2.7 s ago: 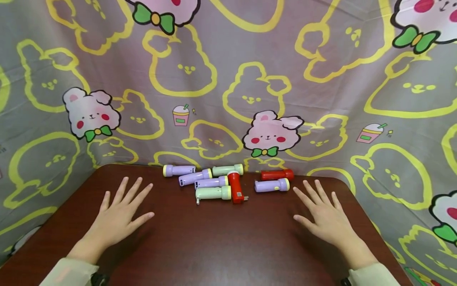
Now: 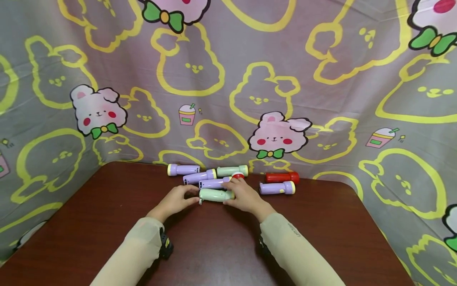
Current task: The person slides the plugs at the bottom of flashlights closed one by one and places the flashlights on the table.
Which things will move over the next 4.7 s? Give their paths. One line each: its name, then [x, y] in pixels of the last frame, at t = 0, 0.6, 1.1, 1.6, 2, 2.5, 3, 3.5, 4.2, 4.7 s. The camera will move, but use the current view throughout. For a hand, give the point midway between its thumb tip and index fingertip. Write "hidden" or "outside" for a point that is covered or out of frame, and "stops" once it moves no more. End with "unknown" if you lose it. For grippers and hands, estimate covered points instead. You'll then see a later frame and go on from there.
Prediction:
mint green flashlight: [216, 195] [216, 196] [218, 195] [221, 195] [222, 198] [228, 202] [232, 209] [239, 216] [245, 224] [245, 221]
left hand: [198, 195] [199, 197] [200, 196] [202, 195] [203, 197] [207, 200] [211, 209] [217, 216] [224, 222] [225, 220]
right hand: [221, 195] [221, 198] [222, 197] [225, 196] [227, 199] [231, 203] [235, 211] [240, 218] [245, 226] [245, 224]

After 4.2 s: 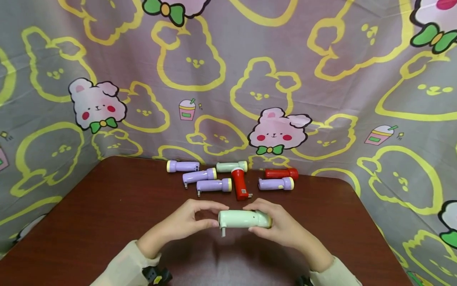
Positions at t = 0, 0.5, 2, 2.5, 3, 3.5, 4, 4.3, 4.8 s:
mint green flashlight: [245, 218] [245, 217] [246, 218] [246, 219] [245, 220] [243, 222] [238, 223] [233, 225] [223, 227]
left hand: [224, 217] [225, 216] [226, 214] [225, 213] [225, 214] [223, 217] [217, 220] [212, 223] [211, 229]
right hand: [245, 221] [245, 219] [246, 220] [245, 221] [246, 222] [244, 224] [239, 225] [234, 227] [225, 229]

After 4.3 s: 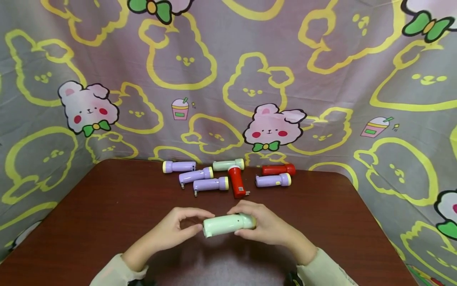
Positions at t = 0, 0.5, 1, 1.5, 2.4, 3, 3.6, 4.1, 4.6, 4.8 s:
mint green flashlight: [229, 224] [219, 227] [204, 227] [189, 226] [178, 224] [169, 224] [158, 224] [151, 225] stops
left hand: [208, 223] [207, 230] [194, 231] [180, 233] [167, 231] [158, 231] [148, 232] [141, 234] stops
right hand: [231, 226] [221, 229] [207, 228] [193, 224] [197, 208] [225, 189] [239, 186] stops

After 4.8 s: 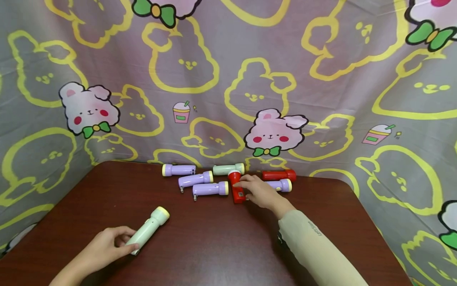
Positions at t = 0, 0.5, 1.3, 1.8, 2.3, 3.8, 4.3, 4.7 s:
red flashlight: [236, 187] [235, 187] [237, 187] [237, 192] [239, 192] [244, 197] [246, 202] [247, 206]
left hand: [138, 242] [138, 244] [137, 245] [136, 246] [136, 246] [133, 235] [137, 224] [152, 221]
right hand: [239, 192] [235, 196] [237, 193] [234, 196] [236, 198] [237, 202] [239, 206] [238, 211]

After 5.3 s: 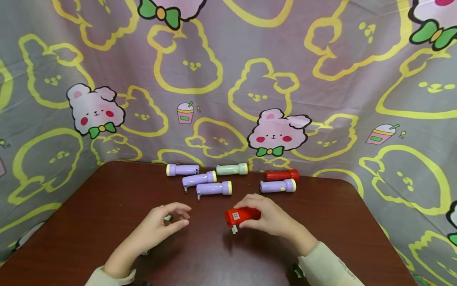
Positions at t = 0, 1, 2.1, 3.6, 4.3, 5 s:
red flashlight: [246, 214] [241, 223] [236, 223] [235, 227] stops
left hand: [189, 218] [221, 226] [220, 226] [218, 229] stops
right hand: [235, 219] [230, 228] [225, 228] [225, 232] [225, 232] [231, 229]

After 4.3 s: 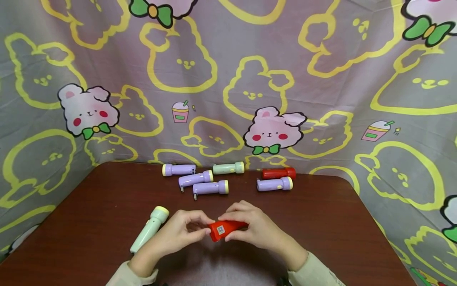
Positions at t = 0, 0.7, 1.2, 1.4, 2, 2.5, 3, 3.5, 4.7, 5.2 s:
red flashlight: [231, 227] [231, 226] [230, 224] [226, 223] [214, 222] [203, 226] [193, 226] [181, 229] [167, 234] [167, 234]
left hand: [213, 229] [212, 230] [210, 229] [207, 228] [195, 229] [174, 224] [153, 223] [149, 233] [150, 236] [152, 236]
right hand: [221, 232] [227, 228] [226, 226] [223, 225] [210, 224] [201, 225] [191, 225] [179, 228] [166, 235] [166, 232]

